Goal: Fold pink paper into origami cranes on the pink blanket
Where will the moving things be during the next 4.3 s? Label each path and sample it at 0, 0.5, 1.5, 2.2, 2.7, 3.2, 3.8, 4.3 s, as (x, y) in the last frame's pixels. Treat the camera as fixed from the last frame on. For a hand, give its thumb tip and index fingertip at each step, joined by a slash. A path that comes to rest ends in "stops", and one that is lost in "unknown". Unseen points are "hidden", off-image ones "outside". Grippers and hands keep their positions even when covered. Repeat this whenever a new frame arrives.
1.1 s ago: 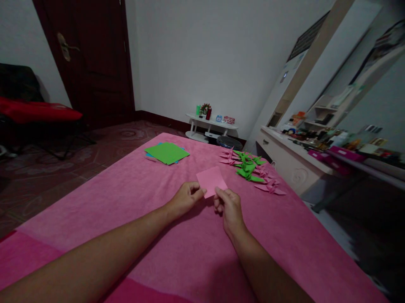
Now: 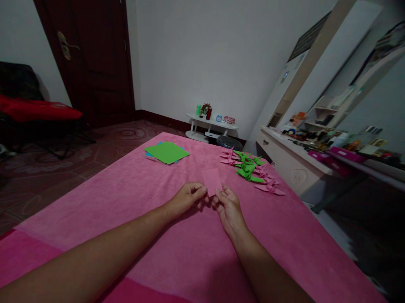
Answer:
pink origami paper: (212, 182) (212, 182) (206, 185) (207, 184) (206, 185) (208, 191) stops
left hand: (209, 187)/(209, 202) (206, 184)/(210, 203) (212, 200)/(213, 206) (197, 188)/(194, 194) (193, 180)/(192, 183) (203, 191)/(205, 189) (205, 202)/(202, 202) (205, 203)/(204, 202)

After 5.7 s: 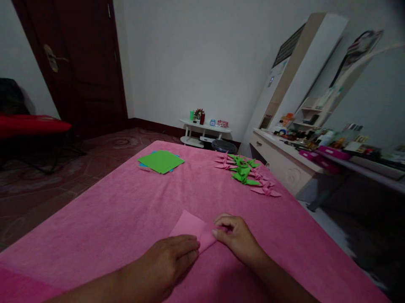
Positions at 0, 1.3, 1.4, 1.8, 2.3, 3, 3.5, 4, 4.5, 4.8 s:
pink origami paper: (193, 230) (194, 232) (194, 232) (195, 231) (194, 230) (194, 231) (193, 230) (195, 225) (197, 223) (196, 221)
left hand: (190, 263)/(204, 260) (190, 260)/(203, 258) (190, 260)/(202, 261) (191, 261)/(200, 265) (191, 262)/(200, 266) (186, 259)/(198, 264) (192, 259)/(206, 257) (204, 256)/(203, 256) (203, 253)/(200, 255) (203, 244)/(200, 247)
right hand: (215, 231)/(214, 236) (215, 232)/(220, 240) (214, 231)/(219, 238) (214, 229)/(216, 236) (215, 226)/(215, 233) (214, 228)/(216, 233) (214, 228)/(216, 233) (215, 227)/(216, 232) (214, 229)/(216, 232) (213, 225)/(215, 226)

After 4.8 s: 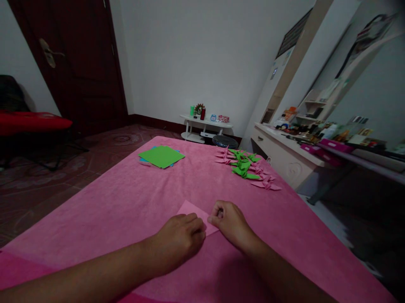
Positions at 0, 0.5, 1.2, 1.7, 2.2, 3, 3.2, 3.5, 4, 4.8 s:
pink origami paper: (196, 213) (198, 203) (203, 199) (204, 200) (204, 201) (210, 204) stops
left hand: (203, 234)/(200, 237) (202, 221)/(203, 224) (205, 213)/(207, 214) (204, 215)/(209, 216) (206, 213)/(207, 213) (205, 215)/(210, 209) (204, 218)/(209, 209) (203, 212)/(208, 208) stops
right hand: (212, 217)/(214, 217) (211, 204)/(212, 206) (211, 198)/(212, 198) (214, 199)/(214, 199) (213, 198)/(213, 200) (222, 202)/(225, 202) (222, 202)/(221, 203) (218, 211)/(215, 214) (222, 213)/(219, 214) (217, 214)/(213, 214)

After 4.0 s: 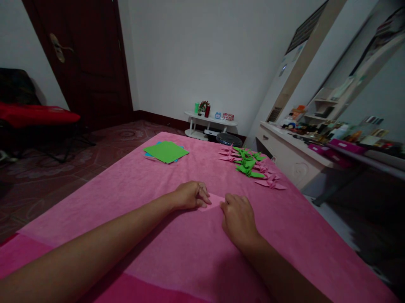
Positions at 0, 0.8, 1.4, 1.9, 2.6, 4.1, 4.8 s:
pink origami paper: (213, 201) (212, 200) (211, 200) (214, 199) (217, 193) (208, 203) (208, 203)
left hand: (206, 207)/(211, 203) (206, 207)/(210, 204) (203, 206)/(209, 207) (208, 214)/(207, 215) (210, 184)/(208, 175) (195, 217)/(209, 216) (196, 217)/(208, 218)
right hand: (226, 209)/(222, 210) (220, 210)/(217, 210) (229, 208)/(224, 208) (237, 196)/(233, 194) unknown

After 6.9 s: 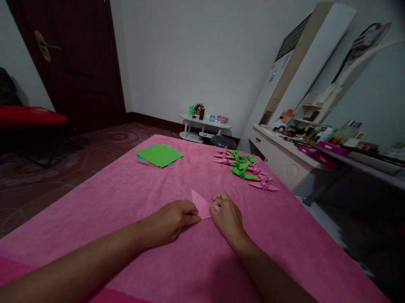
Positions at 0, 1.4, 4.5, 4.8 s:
pink origami paper: (202, 206) (210, 208) (211, 211) (208, 208)
right hand: (213, 206)/(212, 206) (216, 210)/(221, 213) (207, 199)/(210, 204) (206, 205)/(210, 205)

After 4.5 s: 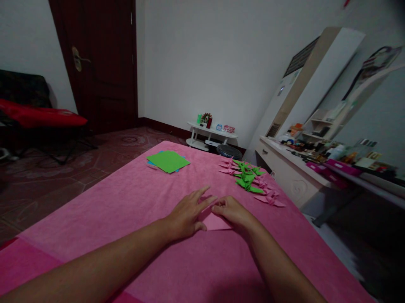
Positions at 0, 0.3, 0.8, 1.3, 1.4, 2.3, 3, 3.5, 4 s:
pink origami paper: (215, 222) (213, 219) (211, 196) (209, 200) (210, 199) (199, 177) (211, 187) (206, 182) (205, 186)
left hand: (210, 233)/(217, 197) (211, 231)/(212, 188) (212, 206)/(205, 205) (204, 194)/(202, 213) (204, 194)/(202, 214) (195, 185)/(198, 196) (207, 193)/(206, 211) (205, 190)/(207, 208) (207, 196)/(202, 204)
right hand: (212, 209)/(214, 215) (211, 215)/(214, 216) (213, 197)/(215, 204) (211, 200)/(216, 208) (212, 200)/(216, 207) (223, 192)/(213, 194) (218, 193)/(218, 205) (207, 194)/(204, 205) (208, 195)/(208, 203)

